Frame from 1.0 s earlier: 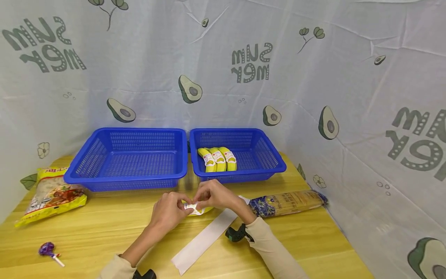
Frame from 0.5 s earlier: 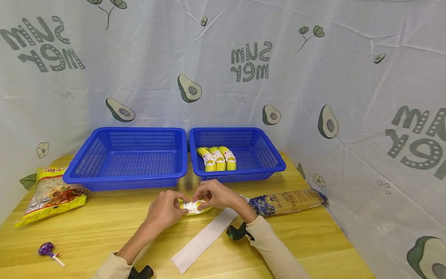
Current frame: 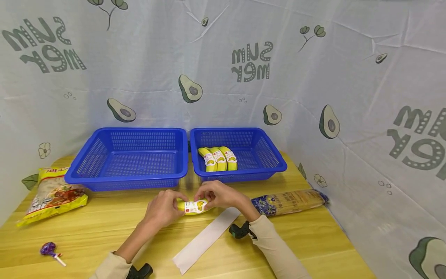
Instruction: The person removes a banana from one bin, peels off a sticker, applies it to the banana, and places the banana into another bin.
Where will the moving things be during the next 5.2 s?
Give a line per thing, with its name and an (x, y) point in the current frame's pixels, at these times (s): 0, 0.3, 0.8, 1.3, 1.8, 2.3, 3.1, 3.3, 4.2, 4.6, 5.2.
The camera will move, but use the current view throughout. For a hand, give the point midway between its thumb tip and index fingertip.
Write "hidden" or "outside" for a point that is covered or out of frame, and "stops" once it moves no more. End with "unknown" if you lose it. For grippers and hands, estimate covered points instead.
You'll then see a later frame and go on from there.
yellow banana with sticker: (193, 207) (194, 207) (194, 207) (199, 208) (203, 209) (205, 206) (217, 191) (220, 184) (234, 149) (238, 142) (240, 145)
left hand: (193, 210) (192, 210) (191, 210) (196, 208) (201, 206) (201, 198) (207, 188) (208, 182) (210, 175) (207, 173) (206, 173)
right hand: (207, 207) (208, 208) (204, 204) (202, 203) (203, 207) (206, 205) (219, 188) (223, 180) (236, 144) (241, 134) (244, 136)

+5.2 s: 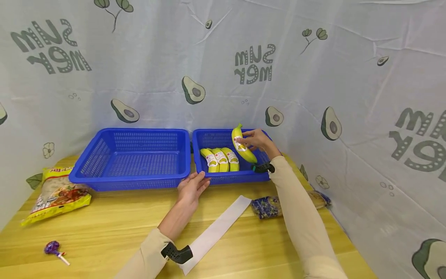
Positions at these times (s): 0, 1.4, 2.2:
yellow banana with sticker: (242, 146) (243, 158) hidden
right hand: (247, 137) (252, 153) unknown

